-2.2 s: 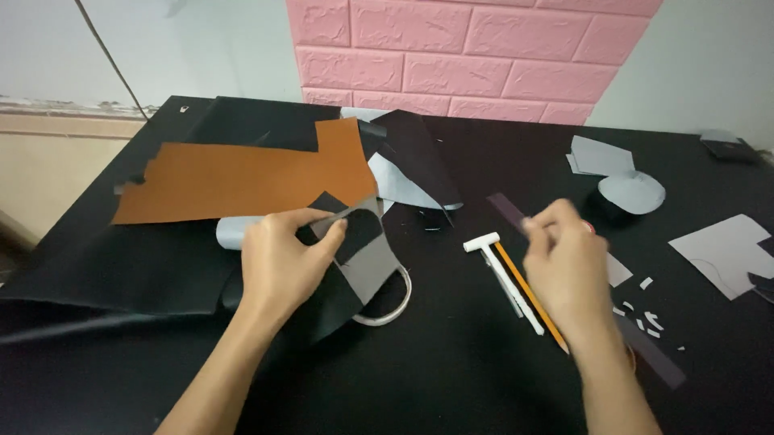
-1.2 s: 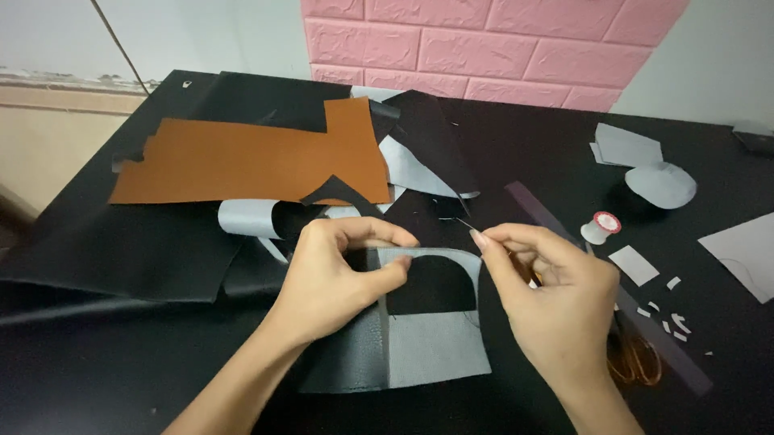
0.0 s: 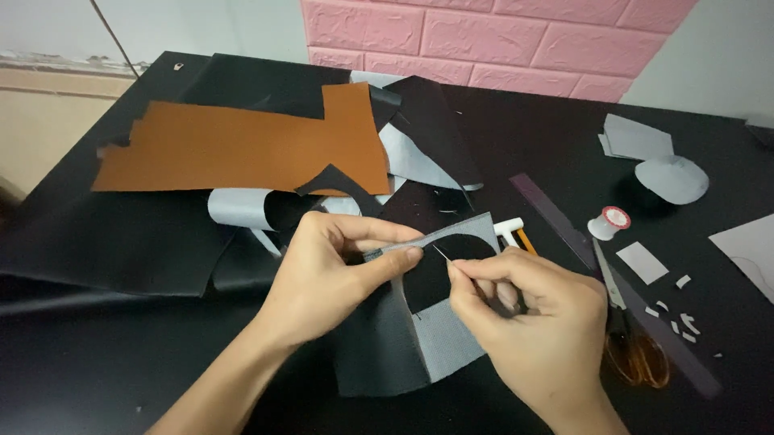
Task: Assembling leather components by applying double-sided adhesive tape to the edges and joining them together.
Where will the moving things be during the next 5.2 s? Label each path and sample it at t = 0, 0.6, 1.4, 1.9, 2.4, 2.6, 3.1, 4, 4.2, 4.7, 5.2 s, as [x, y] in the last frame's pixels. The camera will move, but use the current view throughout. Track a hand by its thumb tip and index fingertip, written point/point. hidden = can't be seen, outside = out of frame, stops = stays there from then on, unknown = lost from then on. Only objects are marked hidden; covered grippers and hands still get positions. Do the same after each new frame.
black and grey leather piece with rounded patch: [414, 314] [415, 314] [417, 315] [418, 316] [418, 315] [419, 316] [419, 315] [420, 317] [424, 307] [449, 243] [453, 243]
left hand: [417, 251]/[427, 241] [417, 252]/[427, 244] [420, 253]/[430, 242] [420, 253]/[431, 242] [419, 252]/[430, 244] [421, 251]/[432, 241] [421, 253]/[430, 241] [423, 254]/[433, 246] [419, 249]/[431, 243] [421, 292]/[438, 265] [434, 306]/[448, 279]
right hand: [451, 269]/[456, 277] [451, 269]/[452, 275] [452, 268]/[456, 279] [451, 271]/[455, 274] [453, 268]/[457, 277] [452, 272]/[454, 272] [455, 268]/[458, 275] [456, 271]/[460, 280] [460, 267]/[462, 277] [459, 260]/[449, 253] [460, 271]/[447, 240]

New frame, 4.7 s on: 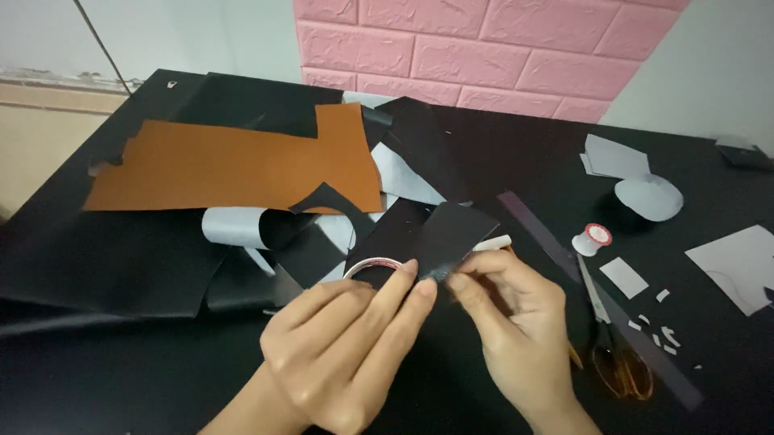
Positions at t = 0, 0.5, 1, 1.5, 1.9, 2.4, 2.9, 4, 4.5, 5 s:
black and grey leather piece with rounded patch: [443, 263] [446, 263] [452, 264] [457, 271] [453, 283] [443, 267] [446, 266] [458, 264] [413, 317] [426, 333]
left hand: [418, 312]/[433, 286] [430, 326]/[443, 299] [433, 337]/[443, 303] [426, 340]/[449, 308] [422, 344]/[445, 312] [420, 313]/[432, 290] [420, 323]/[433, 294] [411, 298]/[434, 265] [441, 336]/[441, 202] [425, 278]/[420, 288]
right hand: [451, 279]/[442, 272] [452, 288]/[440, 258] [453, 287]/[439, 258] [452, 294]/[436, 290] [455, 295]/[445, 308] [447, 295]/[424, 283] [446, 283]/[439, 295] [478, 265]/[466, 258] [448, 299]/[438, 304] [443, 289]/[425, 290]

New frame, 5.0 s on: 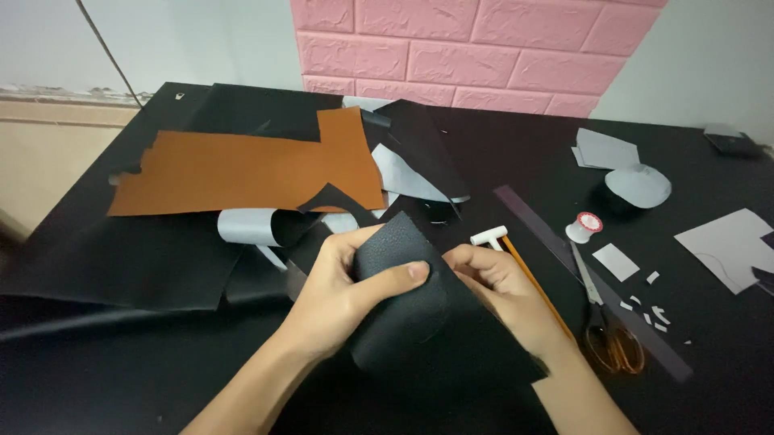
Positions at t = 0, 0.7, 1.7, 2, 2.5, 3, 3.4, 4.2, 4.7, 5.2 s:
black and grey leather piece with rounded patch: [429, 317] [430, 321] [430, 328] [431, 328] [431, 328] [431, 327] [422, 324] [411, 330] [418, 309] [412, 309]
left hand: [425, 263]/[421, 274] [424, 270]/[417, 281] [425, 267]/[421, 282] [426, 267]/[415, 285] [425, 267]/[416, 283] [426, 268]/[401, 290] [429, 271]/[383, 301] [438, 290]/[412, 308] [426, 268]/[416, 282] [423, 272]/[411, 279]
right hand: [444, 276]/[426, 279] [452, 280]/[435, 285] [451, 278]/[426, 284] [452, 281]/[428, 286] [451, 284]/[426, 280] [453, 285]/[427, 282] [453, 284]/[431, 290] [454, 297]/[468, 323] [460, 269]/[450, 267] [436, 273]/[416, 274]

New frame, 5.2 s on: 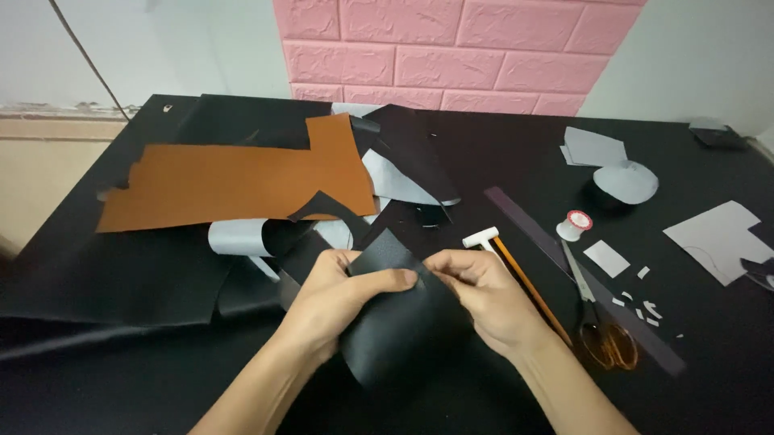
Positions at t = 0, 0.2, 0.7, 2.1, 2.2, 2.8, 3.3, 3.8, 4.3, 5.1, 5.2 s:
black and grey leather piece with rounded patch: [405, 314] [403, 313] [412, 303] [331, 246] [334, 254] [388, 306] [424, 264] [424, 289] [423, 300] [424, 307] [424, 307]
left hand: [414, 277]/[403, 284] [409, 263]/[396, 280] [415, 266]/[412, 286] [321, 194]/[319, 222] [334, 203]/[329, 225] [418, 275]/[388, 205] [410, 259]/[431, 263] [412, 261]/[403, 268] [414, 263]/[407, 259] [420, 269]/[423, 252] [419, 269]/[421, 258]
right hand: [428, 278]/[408, 280] [447, 235]/[427, 227] [446, 252]/[439, 262] [532, 217]/[537, 191] [532, 214]/[537, 189] [426, 267]/[412, 259] [472, 235]/[464, 228] [451, 256]/[452, 251] [448, 266]/[443, 264] stops

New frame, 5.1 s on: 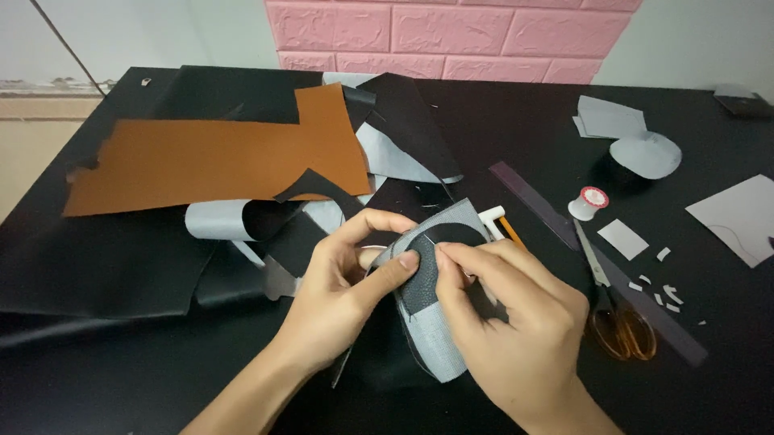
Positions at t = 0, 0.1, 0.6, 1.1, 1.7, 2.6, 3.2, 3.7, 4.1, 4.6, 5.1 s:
black and grey leather piece with rounded patch: [420, 296] [420, 296] [420, 288] [426, 264] [434, 262] [409, 302] [395, 281] [403, 286] [403, 288] [406, 288] [427, 267]
left hand: [415, 254]/[419, 235] [414, 254]/[416, 241] [418, 253]/[412, 246] [402, 264]/[410, 253] [374, 236]/[369, 167] [413, 254]/[393, 278] [387, 230]/[372, 247] [403, 240]/[404, 246] [402, 240]/[401, 250] [403, 240]/[399, 256] [368, 290]/[416, 256]
right hand: [447, 254]/[442, 249] [444, 255]/[442, 247] [443, 255]/[441, 248] [450, 249]/[437, 252] [460, 236]/[442, 240] [444, 254]/[427, 257] [451, 245]/[442, 248] [444, 257]/[438, 254] [444, 257]/[437, 249] [445, 255]/[438, 247] [452, 245]/[437, 245]

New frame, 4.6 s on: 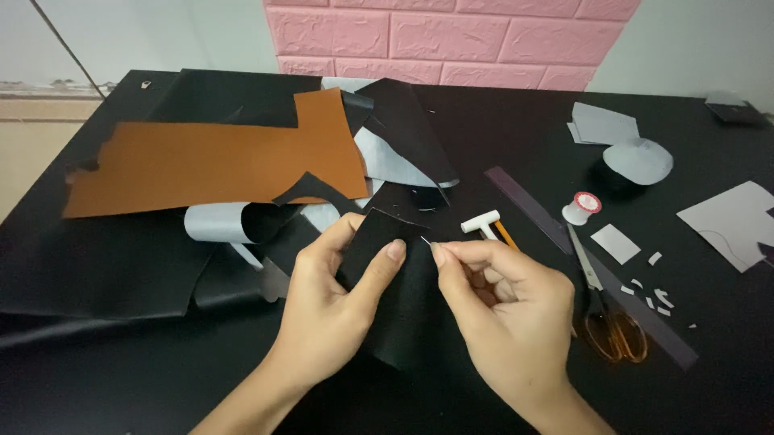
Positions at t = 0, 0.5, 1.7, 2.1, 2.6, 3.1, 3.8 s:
black and grey leather piece with rounded patch: [402, 290] [422, 270] [423, 306] [426, 317] [423, 306] stops
left hand: [399, 243]/[395, 258] [365, 292]/[411, 258] [420, 359]/[437, 328] [421, 377]/[445, 337] [429, 338]/[448, 319] [438, 325]/[449, 316] [434, 326]/[447, 309]
right hand: [440, 258]/[433, 250] [446, 248]/[432, 248] [459, 287]/[440, 263] [465, 298]/[442, 271] [458, 283]/[437, 265] [458, 289]/[439, 263] [461, 282]/[442, 264]

